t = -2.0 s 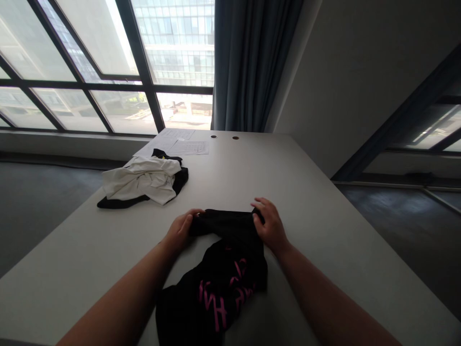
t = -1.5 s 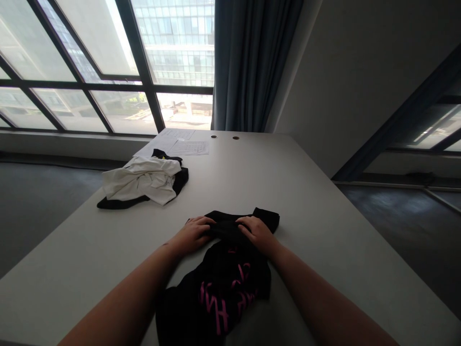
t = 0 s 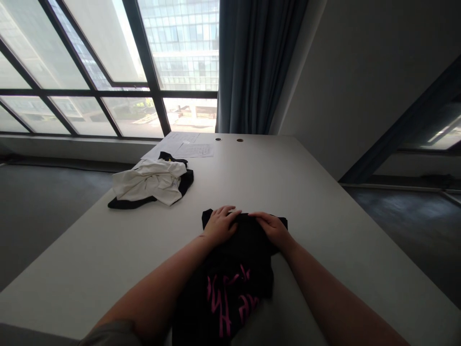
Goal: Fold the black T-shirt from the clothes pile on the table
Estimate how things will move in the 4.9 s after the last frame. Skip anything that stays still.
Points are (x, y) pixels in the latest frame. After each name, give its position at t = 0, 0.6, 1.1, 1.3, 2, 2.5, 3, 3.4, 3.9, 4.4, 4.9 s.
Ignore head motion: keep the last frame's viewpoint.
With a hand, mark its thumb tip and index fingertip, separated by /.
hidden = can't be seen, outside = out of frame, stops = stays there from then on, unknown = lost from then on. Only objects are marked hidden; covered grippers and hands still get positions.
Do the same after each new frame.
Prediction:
black T-shirt with pink lettering: (232, 271) (228, 270) (227, 272) (227, 271) (232, 267) (235, 262) (235, 263) (235, 264) (230, 257) (230, 260) (224, 241)
left hand: (235, 223)/(240, 214) (215, 217)/(220, 213) (232, 223)/(234, 217) (220, 211)/(220, 211) (207, 204)/(204, 203) (190, 197)/(191, 196) (223, 220)/(230, 213) (225, 228)/(231, 226) (205, 202)/(206, 201) (227, 222)/(233, 221) (194, 196)/(196, 193)
right hand: (255, 218)/(247, 217) (253, 221)/(253, 219) (254, 221)/(248, 220) (254, 219)/(252, 218) (277, 206)/(276, 208) (286, 205)/(289, 211) (265, 217)/(261, 214) (254, 227)/(249, 226) (254, 229)/(257, 230) (253, 226)/(262, 234) (262, 221)/(270, 229)

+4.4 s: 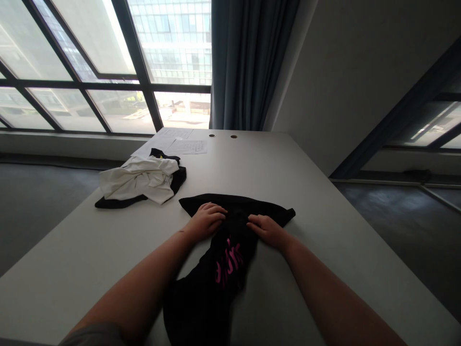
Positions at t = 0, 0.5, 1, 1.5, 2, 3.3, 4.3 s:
black T-shirt with pink lettering: (223, 258) (218, 239) (219, 241) (220, 239) (231, 233) (233, 234) (237, 223)
left hand: (220, 220)/(227, 219) (187, 194)/(189, 191) (216, 222)/(226, 211) (211, 210)/(214, 209) (192, 203)/(202, 197) (230, 249)/(239, 238) (240, 256)/(241, 246)
right hand: (246, 224)/(255, 231) (255, 218)/(263, 226) (243, 231)/(236, 224) (244, 227)/(241, 219) (258, 211)/(260, 214) (244, 225)/(241, 228) (245, 226)/(247, 226)

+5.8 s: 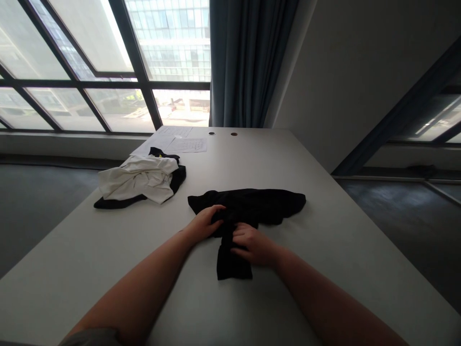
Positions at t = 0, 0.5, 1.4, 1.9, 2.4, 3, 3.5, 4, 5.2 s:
black T-shirt with pink lettering: (239, 215) (244, 215) (244, 213) (246, 212) (246, 212) (245, 207) stops
left hand: (221, 222)/(225, 209) (214, 220)/(222, 215) (209, 209)/(212, 203) (230, 236)/(230, 229) (213, 215)/(214, 216) (206, 210)/(210, 205) (207, 208)/(211, 201) (220, 218)/(221, 218) (208, 218)/(213, 216)
right hand: (231, 250)/(235, 254) (245, 228)/(250, 226) (256, 221)/(248, 219) (241, 238)/(240, 240) (261, 234)/(252, 227) (277, 207)/(276, 199) (290, 201)/(287, 193) (242, 220)/(241, 223) (274, 213)/(271, 212)

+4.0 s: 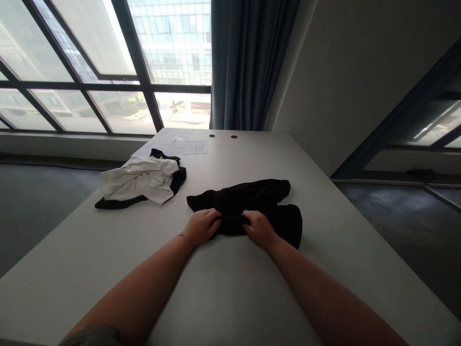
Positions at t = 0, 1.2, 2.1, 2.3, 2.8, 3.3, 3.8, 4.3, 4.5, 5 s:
black T-shirt with pink lettering: (246, 204) (246, 207) (243, 207) (243, 207) (246, 207) (252, 230) (249, 235) (251, 238) (254, 245) (252, 286)
left hand: (219, 219)/(220, 219) (207, 218)/(212, 216) (219, 226)/(215, 215) (217, 221)/(215, 216) (212, 208)/(210, 210) (218, 223)/(218, 223) (211, 212)/(211, 209) (212, 217)/(213, 215) (217, 220)/(215, 220) (222, 245)/(225, 238)
right hand: (241, 221)/(240, 224) (273, 214)/(269, 213) (256, 223)/(253, 202) (260, 221)/(252, 200) (261, 211)/(258, 206) (267, 237)/(259, 237) (250, 222)/(241, 212) (249, 225)/(242, 220) (253, 231)/(247, 228) (269, 256)/(261, 254)

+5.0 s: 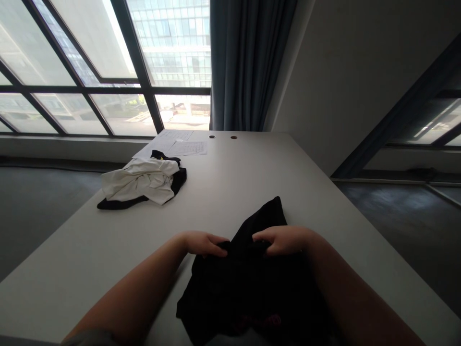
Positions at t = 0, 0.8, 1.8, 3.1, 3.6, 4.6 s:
black T-shirt with pink lettering: (252, 284) (249, 255) (244, 250) (244, 248) (249, 245) (252, 239)
left hand: (222, 243)/(225, 237) (197, 209)/(198, 204) (226, 228)/(225, 211) (200, 205)/(203, 193) (244, 288)/(259, 255) (224, 222)/(219, 208)
right hand: (268, 254)/(260, 252) (289, 219)/(293, 213) (250, 218)/(255, 204) (301, 230)/(302, 228) (321, 212)/(323, 209) (279, 216)/(279, 205)

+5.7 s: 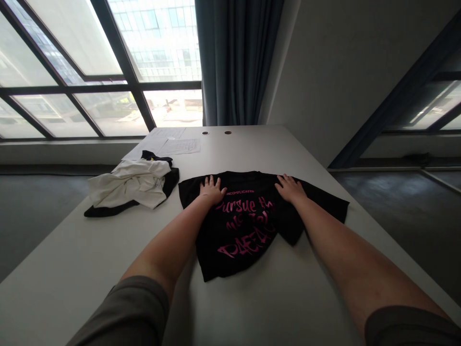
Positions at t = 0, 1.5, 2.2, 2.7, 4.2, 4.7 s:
black T-shirt with pink lettering: (249, 213) (249, 200) (252, 196) (252, 197) (252, 203) (253, 202)
right hand: (275, 183)/(279, 177) (266, 228)/(259, 226) (267, 219)/(264, 206) (260, 217)/(258, 214) (270, 211)/(267, 206) (275, 209)/(270, 207)

